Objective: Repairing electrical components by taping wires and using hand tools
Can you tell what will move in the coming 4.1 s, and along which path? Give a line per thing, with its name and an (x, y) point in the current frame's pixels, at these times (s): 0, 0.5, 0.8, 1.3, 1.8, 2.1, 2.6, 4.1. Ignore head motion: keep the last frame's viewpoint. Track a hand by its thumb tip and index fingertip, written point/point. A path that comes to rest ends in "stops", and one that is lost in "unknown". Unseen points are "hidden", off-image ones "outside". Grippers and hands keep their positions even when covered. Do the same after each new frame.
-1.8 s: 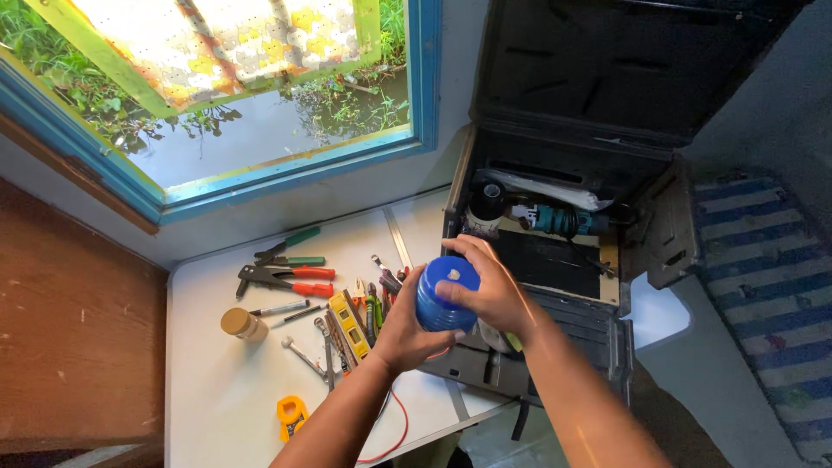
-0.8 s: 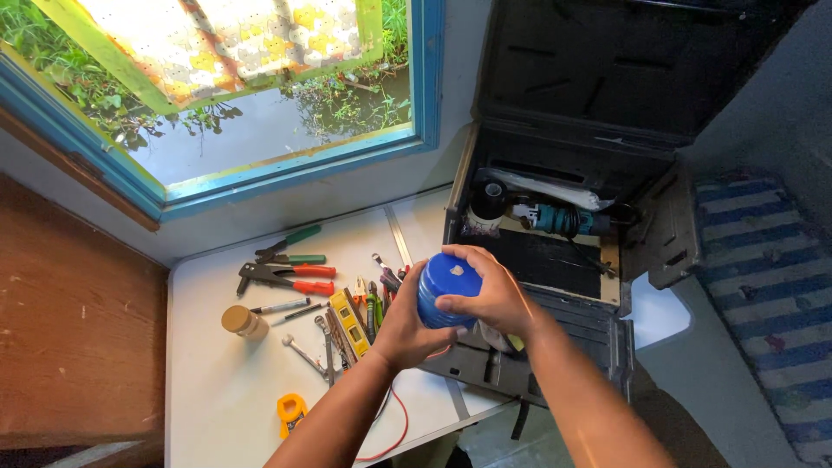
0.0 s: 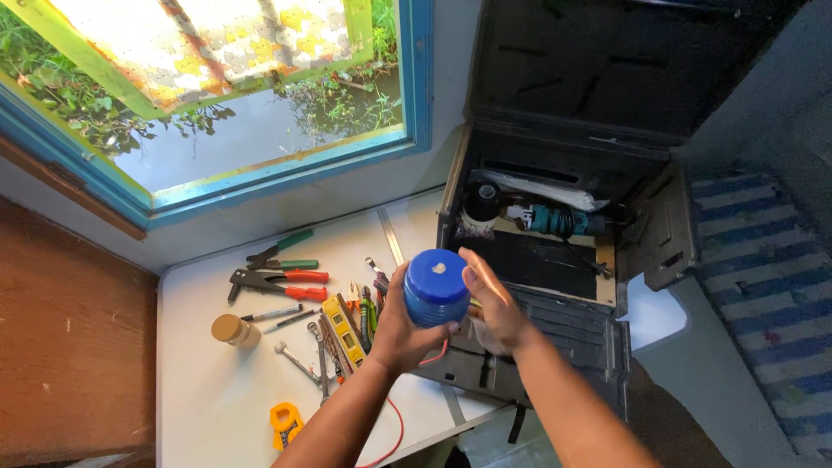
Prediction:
blue plastic jar with blue lid: (435, 289) (477, 283) (493, 278) (501, 258) (489, 242) (485, 231) (480, 235) (469, 240)
left hand: (454, 329)/(408, 261) (483, 325)/(445, 256) (500, 318)/(462, 262) (502, 290)/(473, 251) (487, 268)/(469, 261) (488, 244)/(482, 261) (477, 261)/(466, 272) (369, 306)/(361, 298)
right hand: (461, 270)/(456, 251) (493, 276)/(483, 270) (512, 277)/(511, 274) (513, 265)/(511, 263) (495, 243)/(501, 241) (485, 246)/(495, 237) (487, 249)/(496, 245) (443, 279)/(445, 276)

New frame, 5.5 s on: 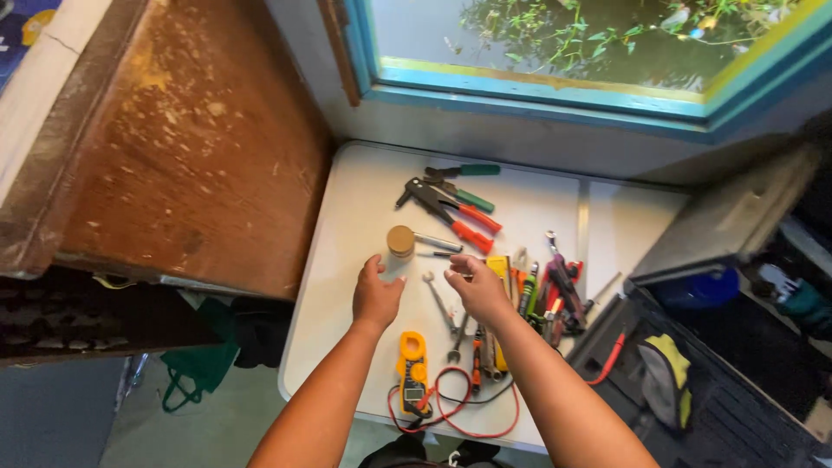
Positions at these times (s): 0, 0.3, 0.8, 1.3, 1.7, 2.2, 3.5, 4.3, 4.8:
small clear plastic jar: (397, 257) (397, 257) (416, 258) (484, 274) (531, 294) (547, 318) (581, 341) (571, 361) (627, 332)
tan jar lid: (400, 239) (400, 239) (424, 243) (519, 270) (574, 294) (610, 327) (696, 365) (625, 389) hidden
left hand: (402, 280)/(379, 259) (404, 262)/(384, 229) (419, 266)/(418, 236) (477, 301)/(486, 259) (510, 273)/(520, 266) (529, 286)/(535, 297) (567, 315)/(577, 336) (567, 335)/(592, 328) (627, 340)/(633, 301)
right hand: (447, 273)/(451, 257) (403, 259)/(417, 226) (412, 261)/(429, 228) (511, 271)/(519, 253) (556, 296)/(565, 273) (576, 344)/(585, 294) (663, 373)/(690, 332) (606, 390)/(617, 375) (686, 334)/(640, 318)

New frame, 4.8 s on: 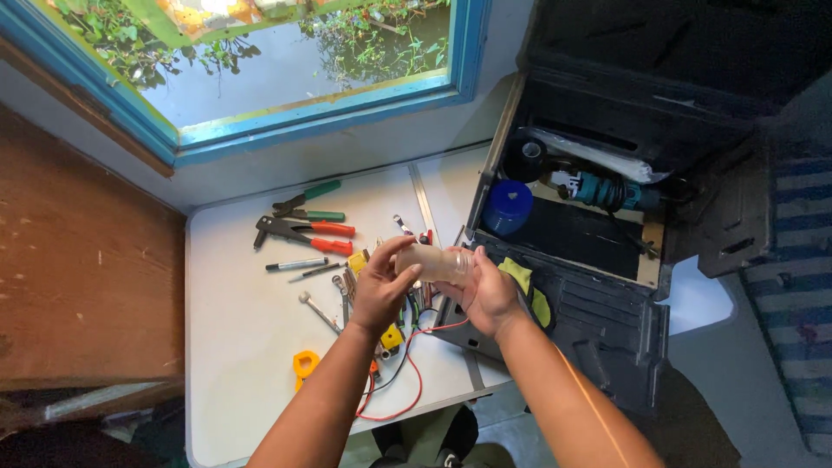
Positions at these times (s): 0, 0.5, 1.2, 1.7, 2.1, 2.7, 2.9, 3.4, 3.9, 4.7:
small clear plastic jar: (432, 264) (434, 265) (398, 269) (406, 278) (413, 286) (409, 295) (410, 293) (420, 271) (459, 273) (461, 297)
thin metal drill bit: hidden hidden (443, 266) (429, 267) (441, 277) (447, 282) (429, 287) hidden hidden hidden
left hand: (421, 269)/(412, 237) (424, 271)/(413, 234) (373, 275)/(372, 250) (377, 279)/(389, 259) (386, 283)/(403, 265) (383, 287)/(402, 264) (385, 286)/(403, 265) (390, 272)/(389, 250) (460, 289)/(456, 249) (474, 323)/(468, 285)
right hand: (479, 246)/(448, 250) (473, 255)/(457, 254) (451, 273)/(446, 258) (451, 264)/(457, 248) (461, 260)/(461, 258) (464, 278)/(462, 261) (442, 286)/(443, 273) (460, 265)/(454, 252) (495, 258)/(474, 257) (469, 258)/(469, 240)

